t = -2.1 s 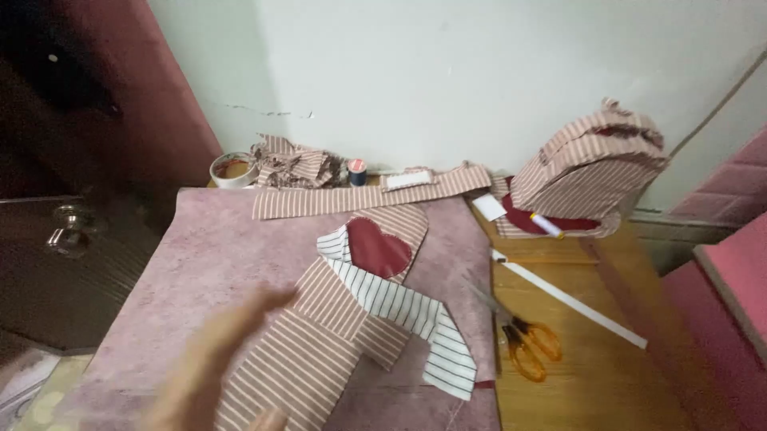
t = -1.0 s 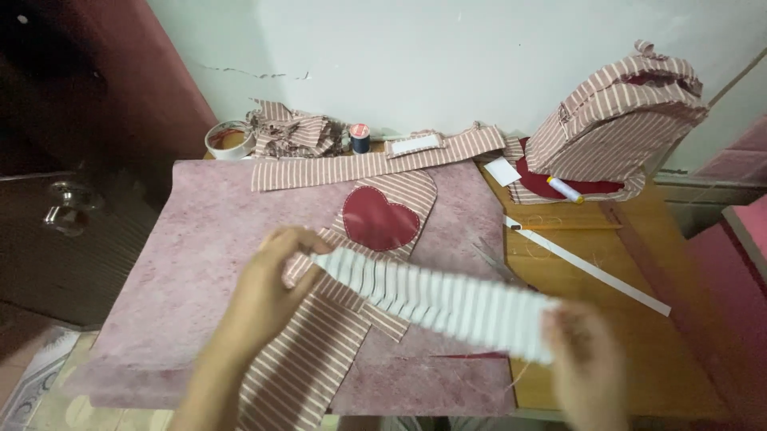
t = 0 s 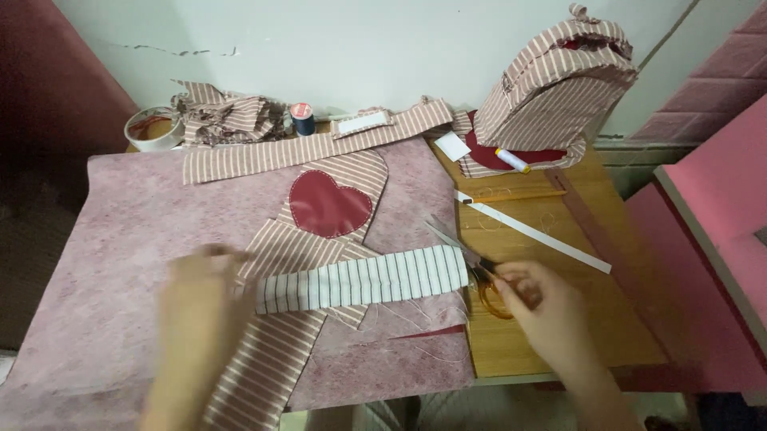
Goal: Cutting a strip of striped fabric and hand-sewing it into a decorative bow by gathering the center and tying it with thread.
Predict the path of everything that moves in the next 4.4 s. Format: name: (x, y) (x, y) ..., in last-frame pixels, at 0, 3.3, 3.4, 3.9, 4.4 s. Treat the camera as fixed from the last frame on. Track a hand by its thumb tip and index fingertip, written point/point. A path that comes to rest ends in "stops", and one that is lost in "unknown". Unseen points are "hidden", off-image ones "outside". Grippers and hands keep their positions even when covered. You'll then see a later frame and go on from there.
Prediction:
white fabric strip with black stripes: (354, 283) (502, 201) (501, 203) (494, 191) (498, 190)
orange-handled scissors: (481, 267) (509, 297) (506, 298) (538, 306) (513, 325)
left hand: (266, 278)/(263, 260) (510, 123)/(513, 105) (511, 122)/(512, 108) (500, 108)/(504, 96) (511, 101)/(509, 98)
right hand: (497, 293)/(495, 273) (490, 304)/(501, 324) (486, 317)/(486, 335) (523, 324)/(504, 351) (483, 358)/(484, 348)

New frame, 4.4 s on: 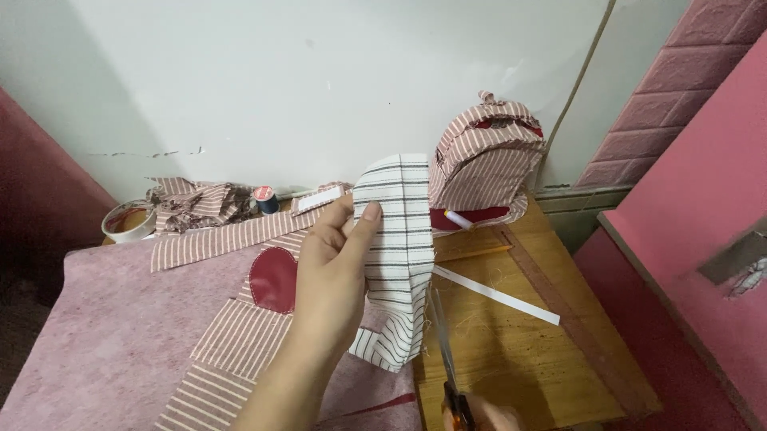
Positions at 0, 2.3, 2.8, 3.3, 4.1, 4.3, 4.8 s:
white fabric strip with black stripes: (397, 273) (387, 262) (369, 257) (270, 280) (276, 351) (283, 355) (283, 356)
orange-handled scissors: (454, 393) hidden (496, 374) (496, 405) (475, 353) (472, 350) (406, 368)
left hand: (377, 208)/(384, 201) (359, 201)/(367, 179) (330, 200)/(340, 186) (199, 235)/(210, 219) (176, 364)/(198, 329) (163, 382)/(186, 340) (153, 388)/(177, 354)

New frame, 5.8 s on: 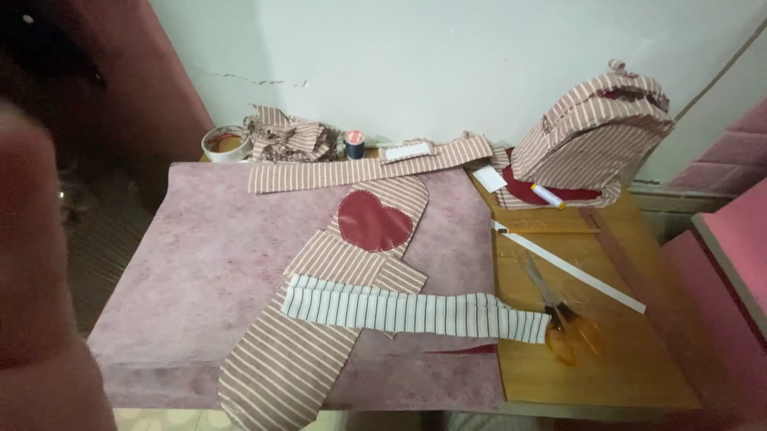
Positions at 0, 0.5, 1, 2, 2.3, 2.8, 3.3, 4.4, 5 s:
white fabric strip with black stripes: (413, 314) (413, 314) (413, 314) (435, 315) (435, 295) (407, 321) (370, 315) stops

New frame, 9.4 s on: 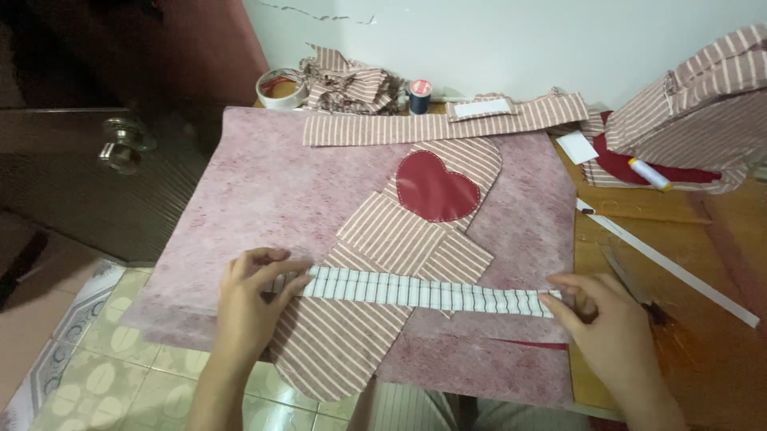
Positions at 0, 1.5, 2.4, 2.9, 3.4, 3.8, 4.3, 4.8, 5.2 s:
white fabric strip with black stripes: (419, 293) (409, 288) (411, 293) (443, 342) (471, 344) (504, 371) (503, 389) (495, 397) (487, 373)
left hand: (306, 284)/(307, 264) (305, 273)/(310, 258) (402, 308)/(408, 287) (379, 369)/(381, 349) (311, 301)/(352, 376) (500, 380)/(506, 395) (485, 392)/(501, 403) (517, 403)/(526, 373) (501, 354)/(495, 359)
right hand: (544, 304)/(546, 284) (547, 297)/(551, 295) (425, 302)/(426, 291) (533, 344)/(540, 364) (640, 324)/(596, 344) (539, 377)/(519, 339) (512, 388)/(544, 372) (513, 385)/(541, 379) (496, 385)/(528, 365)

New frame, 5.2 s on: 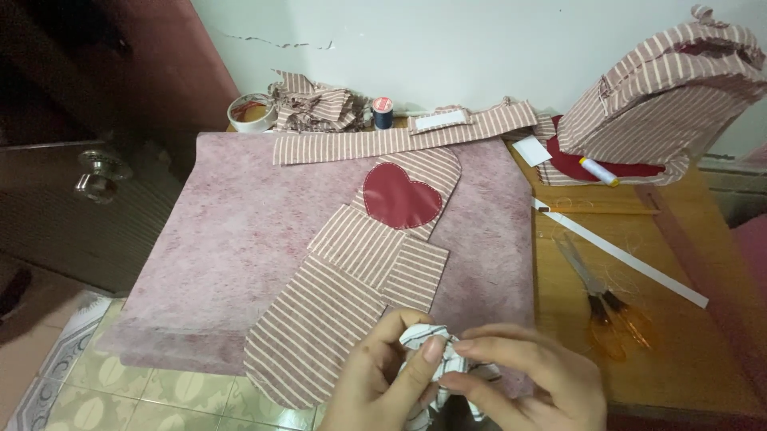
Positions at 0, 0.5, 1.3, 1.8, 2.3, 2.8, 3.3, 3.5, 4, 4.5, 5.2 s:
white fabric strip with black stripes: (441, 365) (453, 377) (455, 388) (457, 381) (453, 391) (443, 391) (443, 388) (469, 383) (463, 385) (469, 404) (484, 402)
left hand: (441, 343)/(439, 349) (465, 386)/(466, 359) (452, 377)/(449, 358) (452, 384)/(447, 358) (446, 389)/(449, 364) (424, 363)/(427, 380) (426, 367)/(411, 407) (440, 394)/(464, 390) (458, 407)/(473, 390) (461, 423)/(480, 407) (471, 426)/(475, 385)
right hand: (437, 372)/(459, 350) (481, 352)/(486, 356) (445, 409)/(458, 404) (457, 380)/(458, 381) (462, 386)/(456, 394) (459, 383)/(472, 401) (469, 390)/(467, 387) (477, 384)/(478, 364) outside/(494, 395) (506, 423)/(503, 401) (522, 409)/(524, 401)

